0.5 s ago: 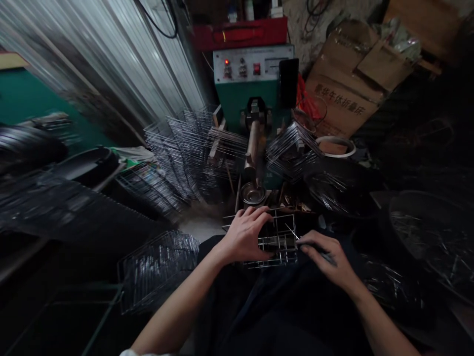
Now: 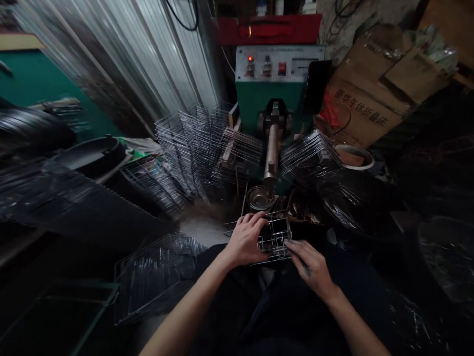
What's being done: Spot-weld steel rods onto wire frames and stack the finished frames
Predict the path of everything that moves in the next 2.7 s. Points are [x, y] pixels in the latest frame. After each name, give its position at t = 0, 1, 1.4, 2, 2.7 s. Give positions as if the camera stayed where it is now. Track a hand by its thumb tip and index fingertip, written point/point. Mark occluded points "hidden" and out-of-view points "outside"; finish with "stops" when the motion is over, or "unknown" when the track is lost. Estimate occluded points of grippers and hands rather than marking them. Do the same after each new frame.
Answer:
wire grid frame: [265, 237] [255, 222] [253, 220] [255, 224] [255, 219]
bunch of short steel rods: [299, 257] [283, 234] [282, 236] [282, 230] [282, 223]
left hand: [267, 255]/[269, 226] [257, 235]/[258, 211] [254, 234]/[257, 211] [255, 232]/[256, 208] [256, 225]/[257, 203]
right hand: [292, 254]/[284, 243] [276, 229]/[269, 221] [275, 231]/[269, 223] [275, 225]/[268, 217] [274, 218]/[269, 215]

